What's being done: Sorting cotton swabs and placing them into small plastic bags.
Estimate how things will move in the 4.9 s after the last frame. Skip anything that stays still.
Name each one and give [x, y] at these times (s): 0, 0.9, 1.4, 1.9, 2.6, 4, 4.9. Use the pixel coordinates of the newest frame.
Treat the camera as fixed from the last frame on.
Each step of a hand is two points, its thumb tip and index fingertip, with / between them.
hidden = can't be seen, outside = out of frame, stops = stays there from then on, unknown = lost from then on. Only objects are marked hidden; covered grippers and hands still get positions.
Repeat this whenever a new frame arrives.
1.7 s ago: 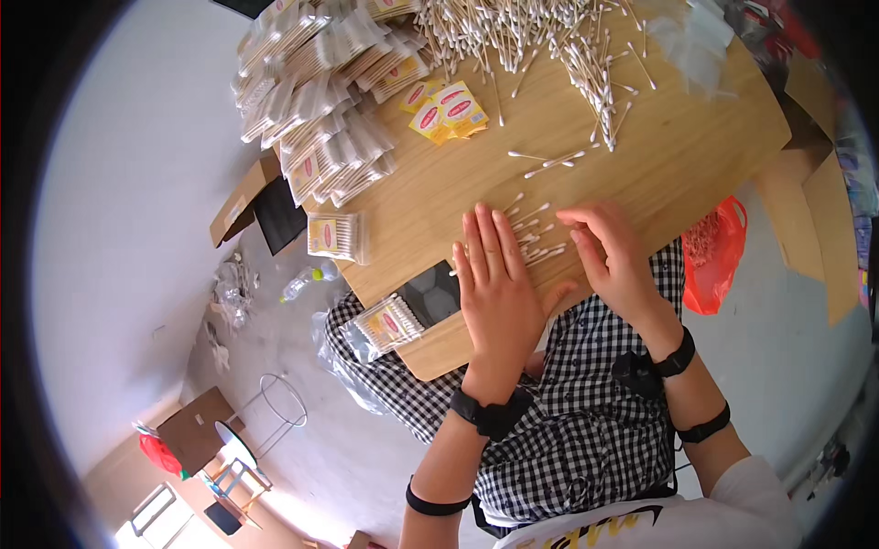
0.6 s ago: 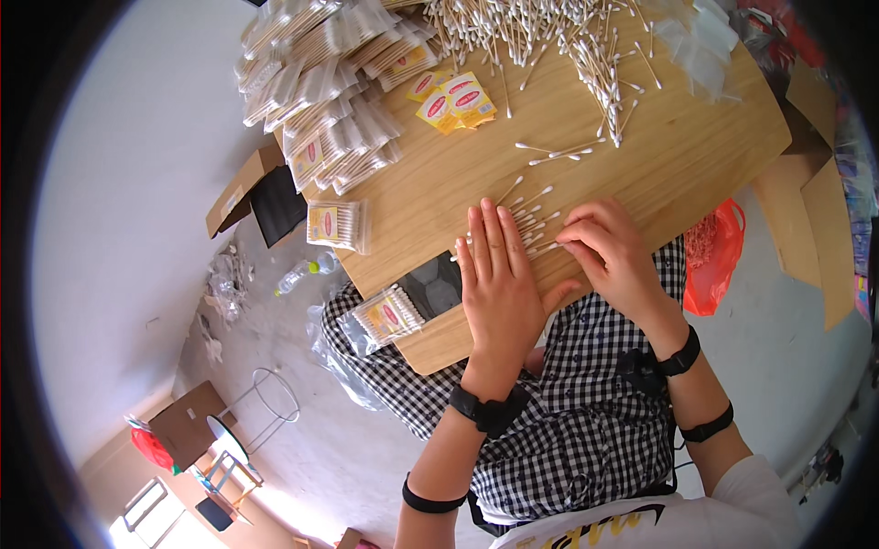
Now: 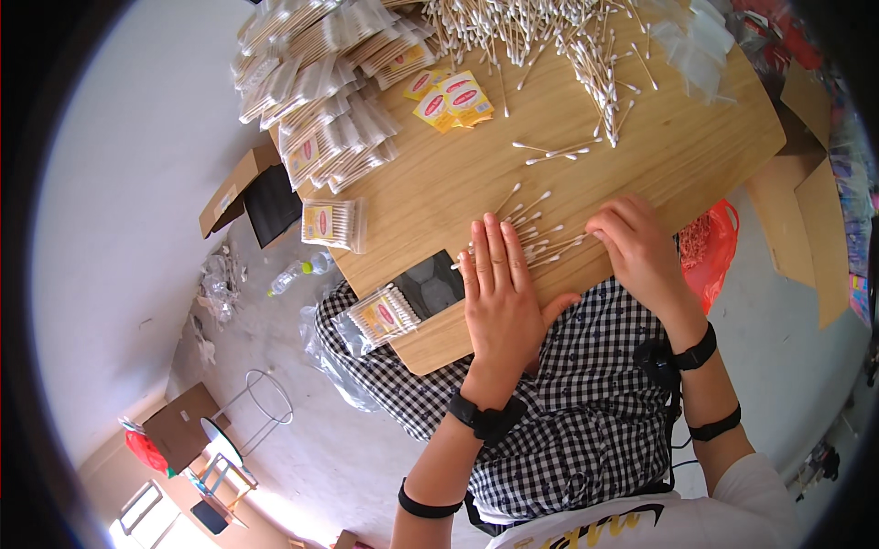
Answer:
single cotton swab: hidden [527, 260] [720, 208] hidden hidden hidden hidden
right hand: [600, 236]/[597, 232] [549, 252]/[548, 248] [732, 232]/[733, 225] [578, 238]/[576, 234] [545, 278]/[546, 274] [625, 210]/[624, 195] [535, 212]/[525, 207]

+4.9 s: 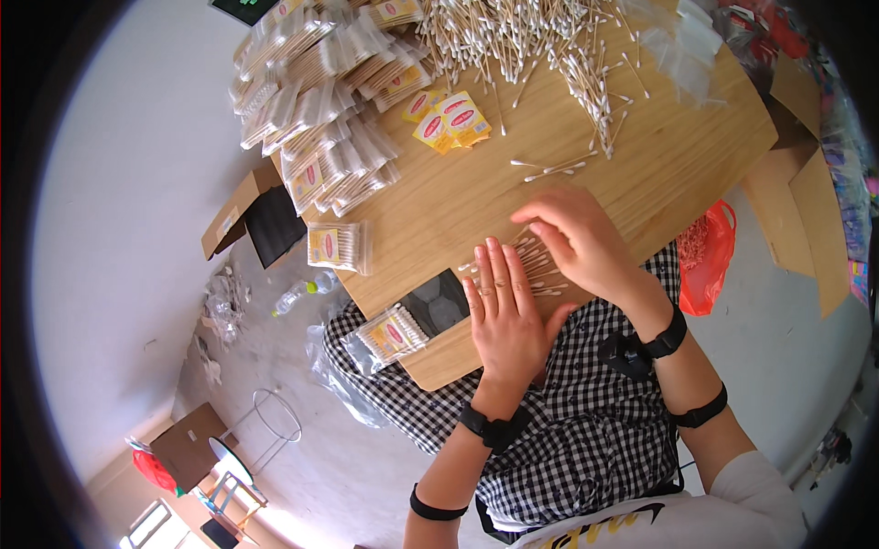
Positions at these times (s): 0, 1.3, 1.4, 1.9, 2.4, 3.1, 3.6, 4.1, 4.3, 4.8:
batch of wooden cotton swabs: [522, 264] [525, 256] [525, 249] [516, 254] [508, 256] [511, 259] [507, 260] [511, 256] [518, 255] [508, 234]
left hand: [577, 303]/[502, 248] [564, 270]/[488, 215] [562, 271]/[491, 216] [480, 278]/[417, 225] [448, 297]/[417, 236] [450, 297]/[419, 225] [459, 302]/[429, 236] [521, 307]/[481, 258] [564, 303]/[502, 246] [570, 279]/[490, 209]
right hand: [537, 227]/[526, 223] [519, 227]/[514, 219] [537, 224]/[529, 210] [585, 217]/[558, 184] [581, 233]/[551, 192] [576, 218]/[542, 178] [562, 244]/[528, 192] [537, 278]/[536, 203] [557, 252]/[571, 187] [564, 249]/[571, 198]

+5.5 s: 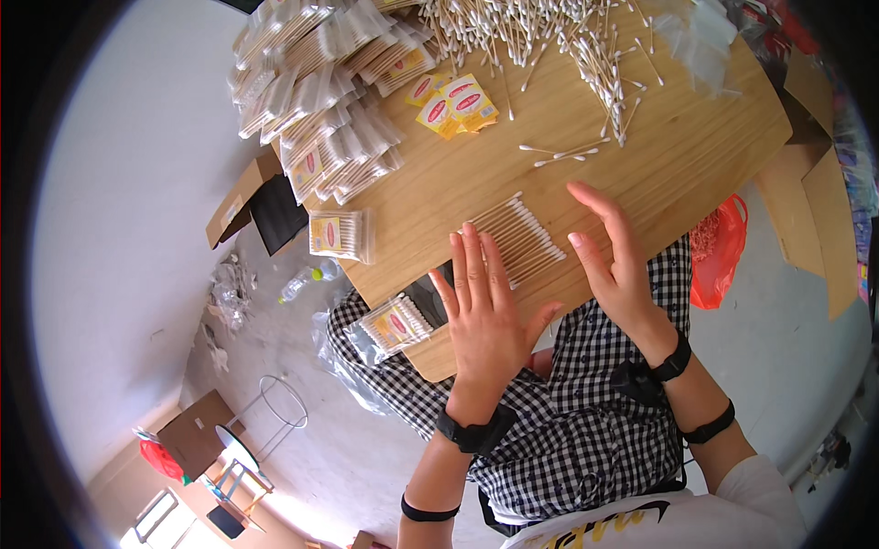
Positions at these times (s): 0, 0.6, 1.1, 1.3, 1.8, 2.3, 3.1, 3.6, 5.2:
right hand: [571, 238]/[572, 199] [544, 258]/[547, 254] [552, 260]/[549, 250] [564, 269]/[562, 242] [568, 214]/[564, 167] [548, 179]/[508, 151] [612, 221]/[577, 173] [584, 246]/[583, 264] [580, 234]/[567, 240]

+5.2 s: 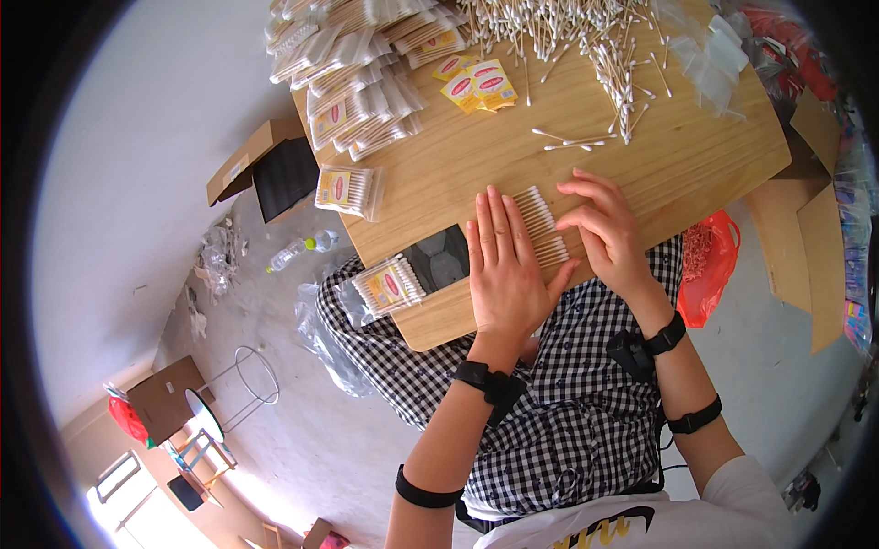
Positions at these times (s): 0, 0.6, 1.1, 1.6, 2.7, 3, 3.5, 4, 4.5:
batch of wooden cotton swabs: hidden [533, 231] hidden hidden [539, 246] [531, 245] [522, 250] [513, 262] [478, 265]
right hand: [580, 223]/[568, 226] [579, 222]/[562, 219] [579, 221]/[560, 215] [574, 218]/[558, 213] [558, 186]/[563, 186] [586, 184]/[583, 172] [573, 232]/[550, 201] [518, 215]/[516, 165] [491, 223]/[461, 175]

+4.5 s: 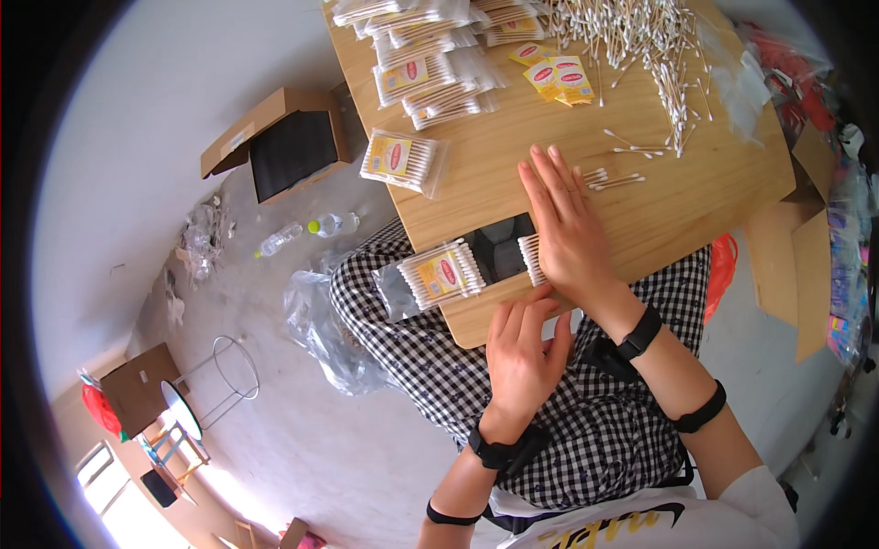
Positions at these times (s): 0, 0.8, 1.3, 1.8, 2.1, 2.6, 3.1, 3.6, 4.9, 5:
batch of wooden cotton swabs: [533, 258] [488, 255] hidden hidden hidden hidden hidden hidden hidden hidden
open clear swab bag with yellow label: [435, 276] [456, 268] [457, 269] [452, 269] [449, 269] [436, 276] stops
left hand: [560, 317]/[553, 306] [409, 232]/[426, 248] [407, 233]/[426, 256] [413, 231]/[426, 252] [396, 242]/[400, 254] [554, 212]/[558, 187] [579, 221]/[581, 204] [583, 228]/[587, 186] [591, 232]/[599, 215] [593, 232]/[601, 214]
right hand: [547, 216]/[528, 162] [494, 211]/[474, 160] [474, 220]/[454, 172] [425, 241]/[423, 184] [476, 219]/[467, 163] [632, 192]/[628, 173] [643, 182]/[637, 157] [604, 203]/[603, 194] [671, 169]/[677, 164] [677, 183]/[684, 179]

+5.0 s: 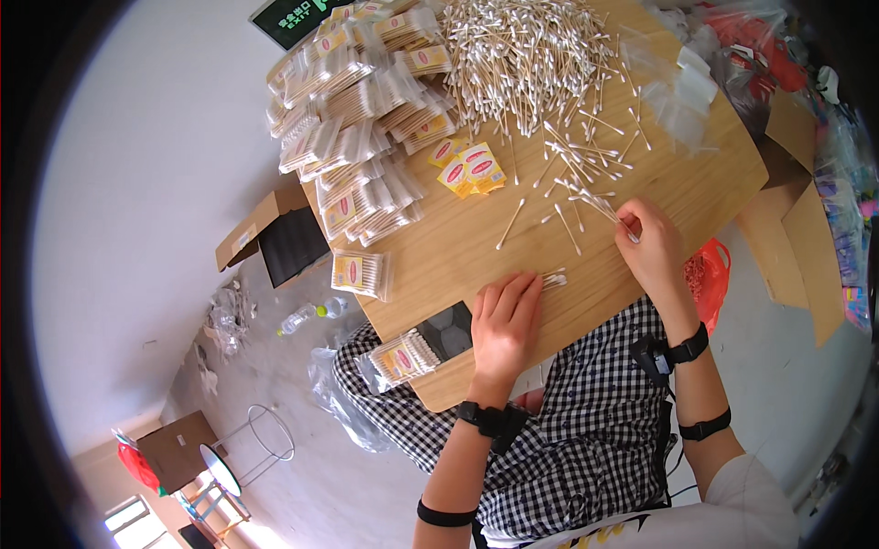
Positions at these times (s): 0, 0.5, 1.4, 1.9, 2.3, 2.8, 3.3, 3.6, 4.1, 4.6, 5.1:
small bunch of cotton swabs: [593, 203] [536, 228] [518, 272] [519, 273] [507, 277] [508, 279] [527, 269] [525, 286] [528, 269] [526, 262] [524, 256]
left hand: [536, 298]/[538, 281] [533, 298]/[536, 285] [494, 272]/[459, 252] [494, 263]/[473, 240] [472, 267]/[461, 252] [454, 279]/[445, 264] [465, 295]/[464, 287] [472, 281]/[472, 277] [560, 301]/[503, 257] unknown
right hand: [620, 226]/[625, 221] [577, 233]/[577, 227] [552, 346]/[526, 269] [538, 287]/[517, 243] [528, 277]/[515, 255] [530, 274]/[523, 260] [552, 267]/[546, 255] [552, 280]/[544, 269] [542, 254]/[535, 240] [572, 245]/[568, 234] [565, 253]/[564, 245]

